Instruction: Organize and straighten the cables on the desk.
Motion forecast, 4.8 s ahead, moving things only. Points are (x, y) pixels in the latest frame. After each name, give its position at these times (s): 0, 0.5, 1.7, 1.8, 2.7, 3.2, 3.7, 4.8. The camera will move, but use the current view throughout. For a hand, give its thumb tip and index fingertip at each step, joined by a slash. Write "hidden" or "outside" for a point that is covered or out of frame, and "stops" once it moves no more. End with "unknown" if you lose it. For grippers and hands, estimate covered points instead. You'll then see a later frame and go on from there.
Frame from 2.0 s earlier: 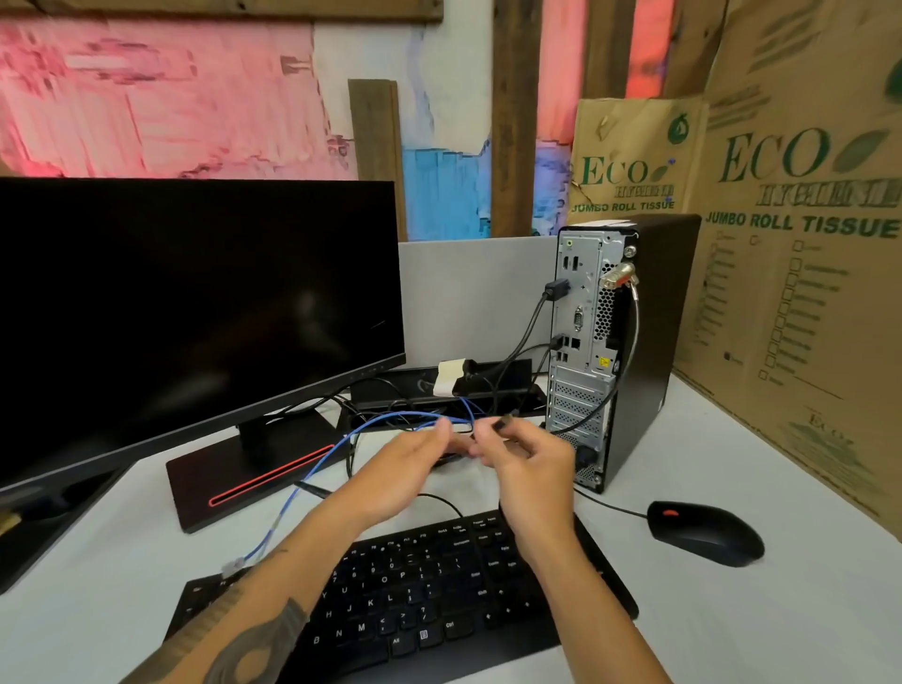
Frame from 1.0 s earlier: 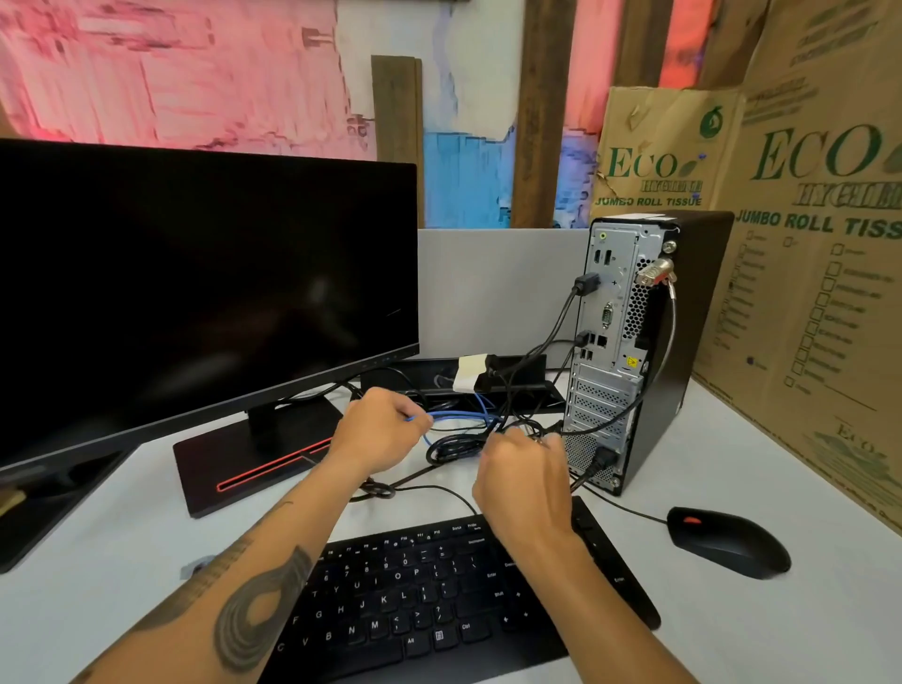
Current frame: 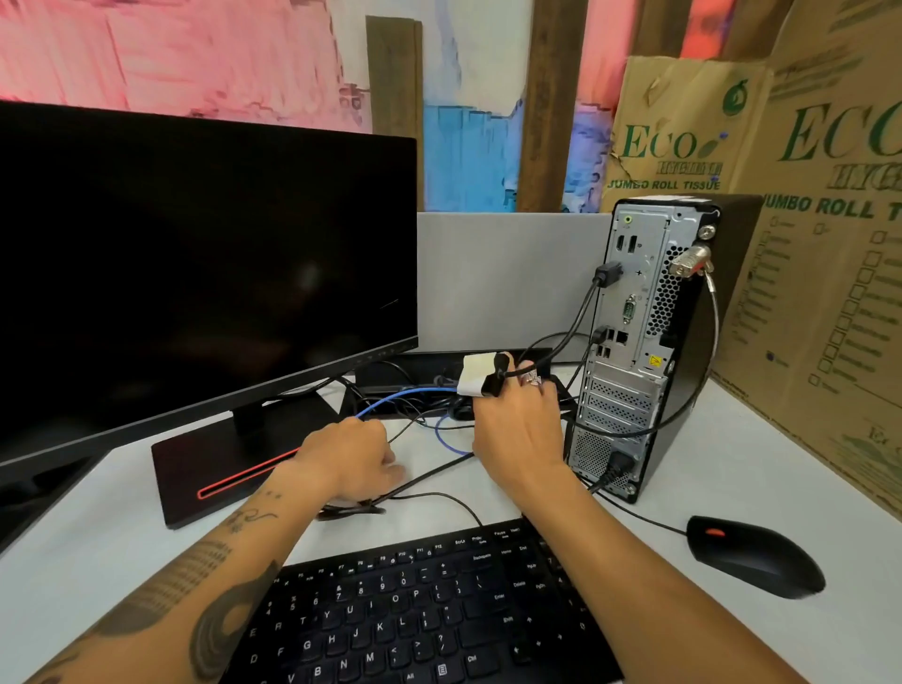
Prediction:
blue ethernet cable: (395, 396) (360, 423) (481, 403) (488, 404) (501, 376) (508, 403) (501, 406) (507, 416)
black cable bundle with white tape: (481, 374) (487, 373) (508, 390) (488, 377) (476, 360) (464, 342) (458, 343) (481, 367)
thick black power cord: (462, 410) (503, 453) (522, 438) (499, 444) (463, 419) (479, 378) (472, 385) (445, 437)
left hand: (400, 472)/(376, 483) (479, 406)/(463, 400) (481, 407)/(479, 420) (487, 409)/(480, 419) (517, 386)/(510, 395) (475, 397)/(456, 379) (475, 403)/(445, 345) (495, 404)/(478, 438)
right hand: (502, 428)/(486, 396) (475, 501)/(474, 469) (467, 464)/(456, 446) (495, 457)/(493, 456) (469, 420)/(485, 382) (484, 425)/(476, 439) (459, 433)/(451, 430) (497, 430)/(514, 423)

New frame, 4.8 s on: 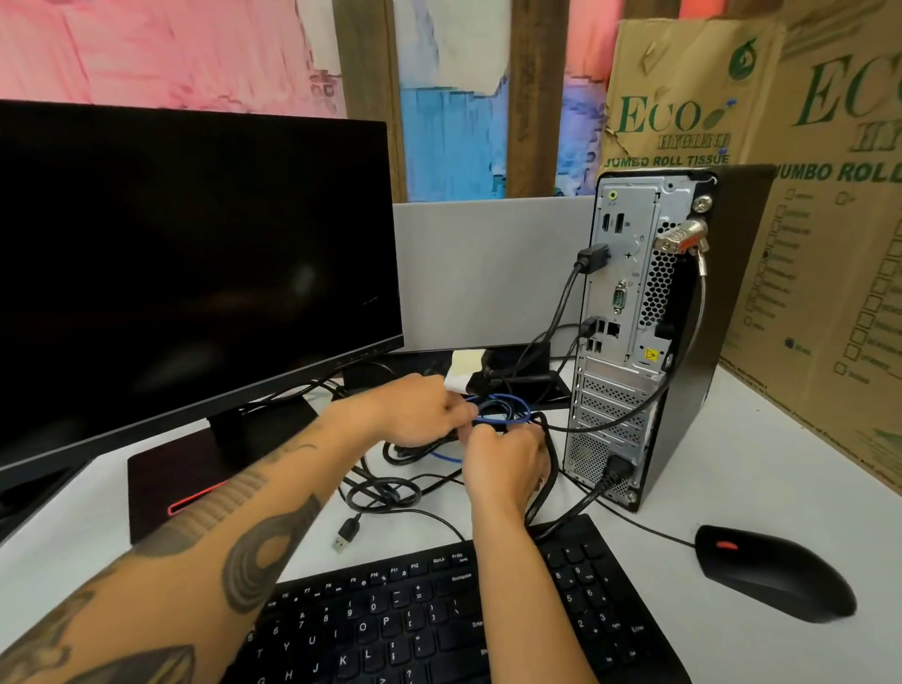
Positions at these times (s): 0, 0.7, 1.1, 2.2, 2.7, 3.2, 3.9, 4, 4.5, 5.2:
blue ethernet cable: (493, 419) (421, 470) (432, 467) (444, 441) (431, 425) (434, 414) (445, 436) (464, 436) (403, 434) (409, 464)
coiled black USB cable: (383, 494) (383, 494) (383, 494) (383, 494) (383, 494) (383, 494) (413, 499) (419, 492) (389, 481) (400, 488)
black cable bundle with white tape: (464, 369) (464, 369) (464, 369) (464, 369) (461, 360) (457, 326) (453, 359) (453, 359) (453, 359) (453, 345)
thick black power cord: (420, 446) (432, 439) (432, 439) (432, 439) (460, 404) (482, 384) (451, 419) stops
left hand: (478, 406)/(460, 445) (432, 390)/(427, 410) (435, 416)/(423, 409) (430, 408)/(418, 391) (448, 382)/(431, 385) (457, 378)/(461, 358) (453, 435)/(436, 462) (438, 434)/(427, 468) (324, 441)/(332, 430) (356, 453)/(373, 447)
right hand: (483, 435)/(503, 426) (508, 429)/(506, 409) (502, 417)/(506, 405) (482, 451)/(487, 417) (494, 442)/(502, 410) (459, 444)/(458, 447) (510, 467)/(500, 455) (516, 461)/(504, 450) (490, 457)/(494, 463) (460, 373)/(453, 371)

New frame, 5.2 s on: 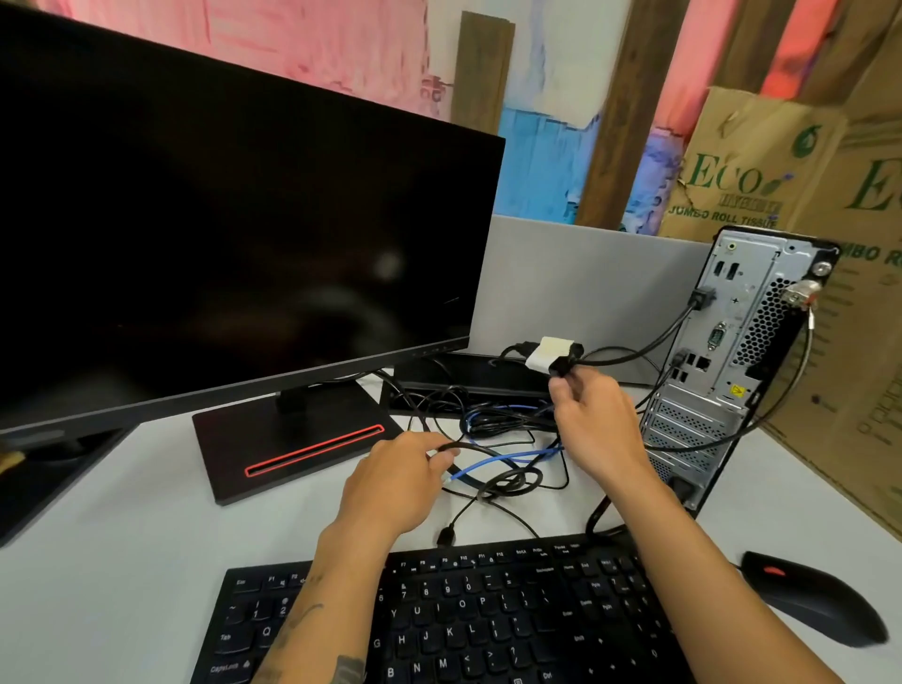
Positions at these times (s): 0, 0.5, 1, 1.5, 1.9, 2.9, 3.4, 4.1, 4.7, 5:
blue ethernet cable: (493, 460) (495, 460) (480, 437) (484, 420) (481, 412) (530, 429) stops
coiled black USB cable: (500, 479) (500, 479) (508, 451) (493, 442) (488, 436) (492, 441) (500, 442) (515, 448) (551, 450) (577, 442)
black cable bundle with white tape: (551, 355) (563, 337) (562, 369) stops
left hand: (444, 442)/(454, 439) (448, 451)/(457, 453) (448, 419)/(452, 410) (454, 404)/(440, 380) (438, 405)/(419, 384) (546, 494)/(531, 457) (578, 480)/(579, 487) (642, 462)/(625, 482) (648, 404)/(636, 416) (751, 384)/(758, 358)
right hand: (556, 381)/(545, 379) (529, 339)/(560, 319) (562, 474)/(557, 477) (523, 457)/(522, 466) (672, 454)/(658, 438) (645, 484)/(649, 466) (609, 503)/(605, 490) (660, 489)/(645, 472) (720, 436)/(732, 437) (687, 419)/(690, 407)

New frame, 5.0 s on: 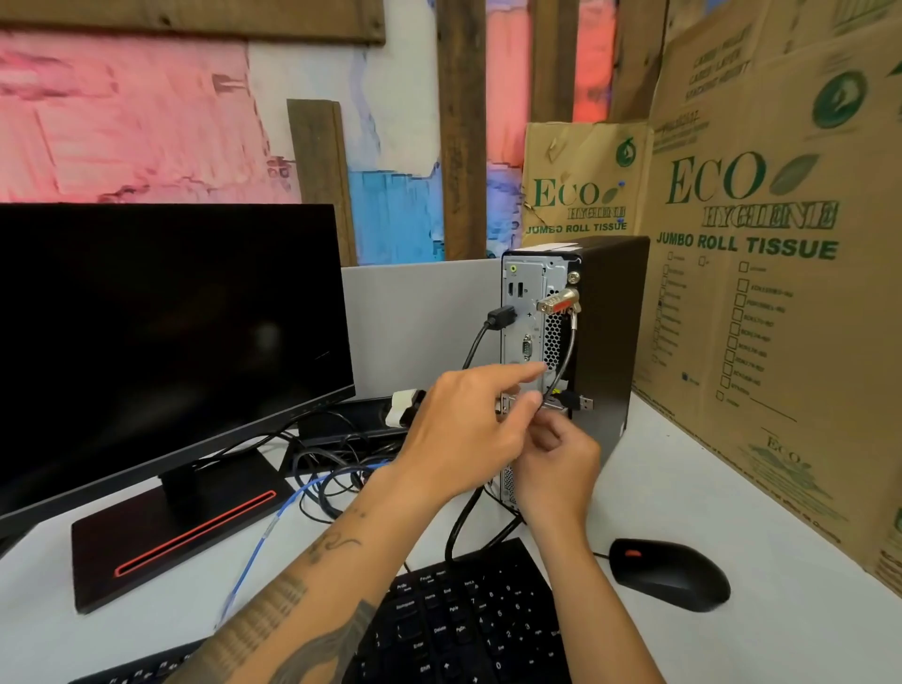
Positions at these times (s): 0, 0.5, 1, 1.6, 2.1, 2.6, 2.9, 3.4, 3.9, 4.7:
blue ethernet cable: (327, 474) (327, 474) (327, 474) (327, 474) (327, 474) (327, 474) (327, 474) (387, 449) (415, 451) (516, 346)
coiled black USB cable: (338, 484) (347, 487) (351, 491) (354, 489) (356, 492) (342, 499) (367, 486) stops
left hand: (532, 389)/(542, 363) (502, 386)/(495, 395) (498, 376)/(504, 370) (506, 375)/(498, 380) (504, 376)/(499, 371) (504, 406)/(504, 381) (325, 465)/(321, 455) (357, 462)/(366, 460) (396, 434)/(382, 421) (509, 353)/(523, 380)
right hand: (518, 427)/(512, 417) (500, 451)/(485, 424) (518, 428)/(499, 433) (517, 430)/(500, 443) (520, 430)/(499, 440) (495, 456)/(500, 474) (487, 468)/(514, 518) (427, 508)/(425, 443) (457, 463)/(455, 473) (454, 488)/(472, 514)

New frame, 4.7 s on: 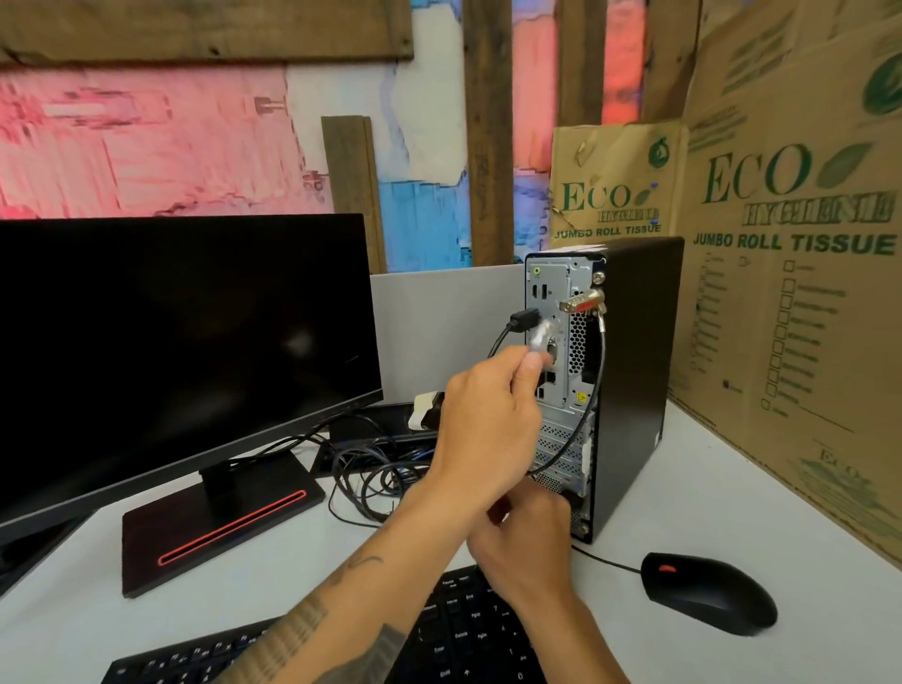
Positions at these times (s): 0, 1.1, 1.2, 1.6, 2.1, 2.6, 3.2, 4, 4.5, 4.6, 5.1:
blue ethernet cable: (536, 346) (557, 372) (556, 377) (446, 462) (442, 457) (512, 505) (512, 501) (482, 457) stops
coiled black USB cable: (378, 487) (378, 487) (378, 487) (378, 487) (378, 487) (378, 487) (378, 487) (378, 487) (389, 506) (392, 503) (373, 494)
left hand: (530, 354)/(545, 382) (548, 363)/(518, 372) (545, 367)/(516, 381) (552, 367)/(528, 405) (540, 366)/(513, 394) (545, 380)/(531, 381) (531, 378)/(525, 385) (451, 493)/(456, 453) (399, 526)/(383, 454) (386, 516)/(388, 462) (385, 511)/(372, 482)
right hand: (476, 491)/(494, 517) (467, 491)/(483, 502) (467, 491)/(481, 502) (468, 502)/(482, 507) (482, 509)/(496, 520) (591, 269)/(595, 217) (586, 263)/(571, 258) (586, 337)/(581, 306) (419, 565)/(428, 549) (417, 561)/(428, 544) (439, 535)/(432, 522)

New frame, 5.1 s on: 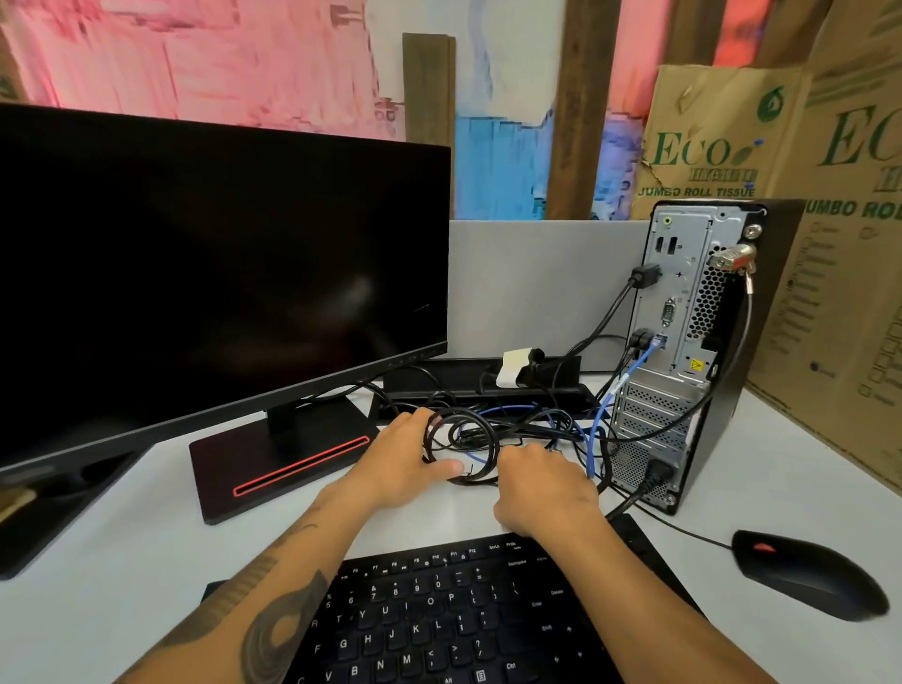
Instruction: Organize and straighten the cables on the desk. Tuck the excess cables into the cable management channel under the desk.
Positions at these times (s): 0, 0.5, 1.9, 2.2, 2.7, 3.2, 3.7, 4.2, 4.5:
coiled black USB cable: (461, 446) (458, 480) (530, 460) (530, 460) (530, 460) (447, 431) (465, 383) (471, 380) (487, 377)
thick black power cord: (524, 430) (524, 430) (524, 430) (524, 430) (524, 430) (505, 432) (509, 422) (503, 415) (523, 410)
left hand: (463, 464)/(447, 434) (439, 487)/(448, 484) (657, 322)/(644, 313) (647, 272)/(637, 266) (530, 387)/(535, 386) (462, 503)/(442, 434) (436, 436)/(450, 383) (445, 440)/(445, 397) (473, 414)/(505, 385)
right hand: (522, 493)/(511, 479) (490, 496)/(475, 495) (638, 472)/(653, 489) (639, 478)/(670, 495) (641, 470)/(664, 506) (468, 494)/(477, 465) (491, 446)/(494, 416) (478, 456)/(496, 428) (501, 461)/(498, 453)

